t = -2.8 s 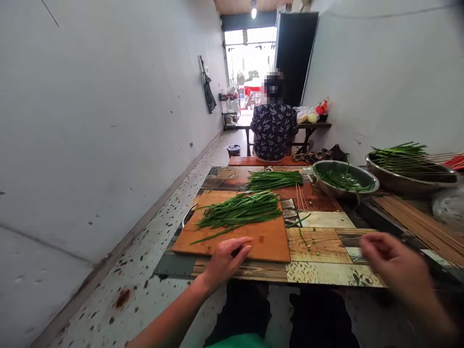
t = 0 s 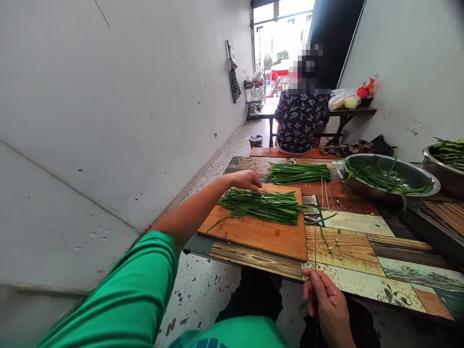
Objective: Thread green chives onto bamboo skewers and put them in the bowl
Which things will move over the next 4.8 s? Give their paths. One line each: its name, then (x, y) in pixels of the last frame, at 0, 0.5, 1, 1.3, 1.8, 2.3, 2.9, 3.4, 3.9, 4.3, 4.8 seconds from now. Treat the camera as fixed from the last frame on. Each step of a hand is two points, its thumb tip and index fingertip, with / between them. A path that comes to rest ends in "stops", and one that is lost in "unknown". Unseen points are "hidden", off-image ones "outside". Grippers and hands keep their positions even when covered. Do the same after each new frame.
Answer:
bamboo skewer: (316, 276) (315, 271) (314, 267) (314, 275) (318, 287) (315, 284) (309, 269) (314, 282) (320, 295) (309, 269) (310, 270)
left hand: (260, 192)/(262, 191) (240, 175)/(237, 176) (244, 173)/(243, 171) (275, 213)/(284, 191) (276, 213)/(281, 193) (270, 223)/(273, 218) (257, 219)/(260, 216) (245, 214)/(248, 211) (288, 223)/(288, 220) (288, 221)/(287, 223) (288, 221)/(288, 224)

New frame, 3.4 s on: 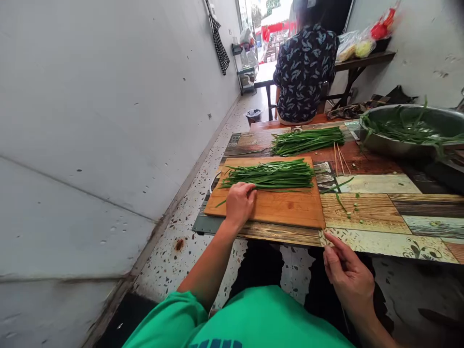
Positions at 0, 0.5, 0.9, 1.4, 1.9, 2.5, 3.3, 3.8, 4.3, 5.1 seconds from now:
bamboo skewer: (336, 247) (343, 259) (330, 235) (331, 236) (329, 235) (329, 232) (334, 234) (334, 235) (334, 235) (329, 228)
small bunch of green chive stalks: hidden hidden hidden (277, 192) (275, 191) (285, 200) (298, 222) (298, 222) (298, 221) (298, 213)
left hand: (254, 190)/(257, 186) (301, 193)/(301, 190) (301, 190)/(300, 193) (302, 191)/(301, 194) (302, 191)/(302, 194) (310, 198)/(308, 201) (301, 186)/(302, 187) (305, 187)/(307, 189) (306, 187)/(309, 189) (311, 194)/(314, 194)

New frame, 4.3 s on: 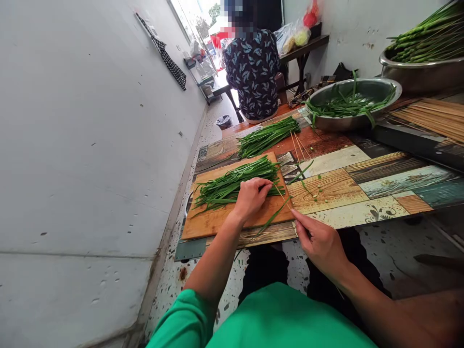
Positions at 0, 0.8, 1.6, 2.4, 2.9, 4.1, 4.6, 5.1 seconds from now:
left hand: (270, 185)/(274, 186) (274, 191)/(278, 190) (278, 196)/(275, 198) (273, 187)/(274, 188) (276, 186)/(279, 187) (280, 192)/(283, 192) (272, 186)/(271, 186) (274, 186)/(274, 187)
right hand: (299, 223)/(289, 209) (292, 211)/(283, 200) (303, 224)/(294, 212) (305, 223)/(296, 211) (304, 222)/(295, 211) (303, 221)/(293, 210) stops

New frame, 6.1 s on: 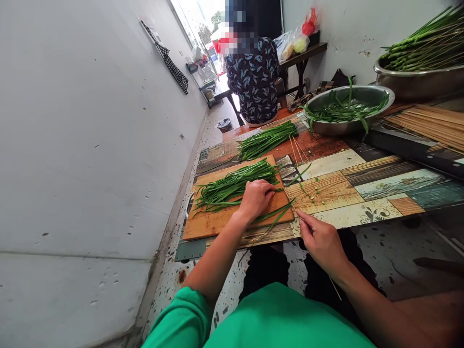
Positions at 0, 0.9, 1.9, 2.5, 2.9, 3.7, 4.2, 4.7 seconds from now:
left hand: (273, 192)/(276, 191) (270, 195)/(271, 195) (270, 194)/(271, 195) (271, 194)/(273, 195) (273, 195)/(275, 197) (267, 189)/(267, 188) (266, 189)/(266, 189) (268, 188)/(270, 190)
right hand: (302, 221)/(294, 210) (299, 225)/(291, 214) (299, 227)/(288, 217) (298, 226)/(286, 217) (295, 221)/(284, 211) stops

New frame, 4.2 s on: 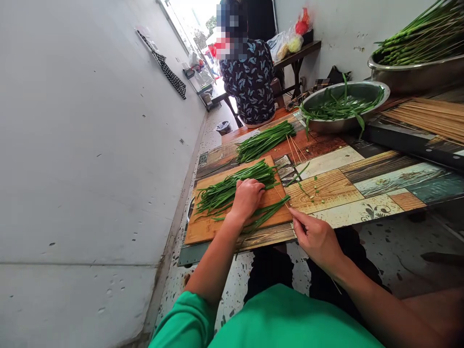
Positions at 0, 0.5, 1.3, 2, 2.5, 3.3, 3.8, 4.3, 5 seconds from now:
left hand: (265, 191)/(266, 191) (267, 189)/(269, 191) (271, 190)/(273, 193) (269, 193)/(270, 192) (267, 191)/(270, 191) (274, 200)/(279, 200) (264, 189)/(263, 190) (266, 190)/(268, 191) (267, 191)/(269, 191)

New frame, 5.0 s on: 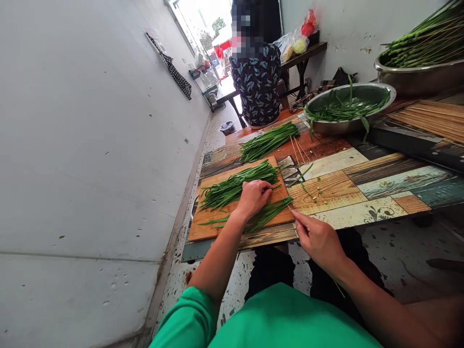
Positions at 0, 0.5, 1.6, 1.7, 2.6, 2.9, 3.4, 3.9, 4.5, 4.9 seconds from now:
left hand: (269, 190)/(272, 190) (269, 191)/(272, 191) (276, 193)/(279, 193) (278, 196)/(283, 195) (266, 188)/(265, 187) (268, 188)/(270, 187) (270, 189)/(274, 188) (269, 191)/(273, 192) stops

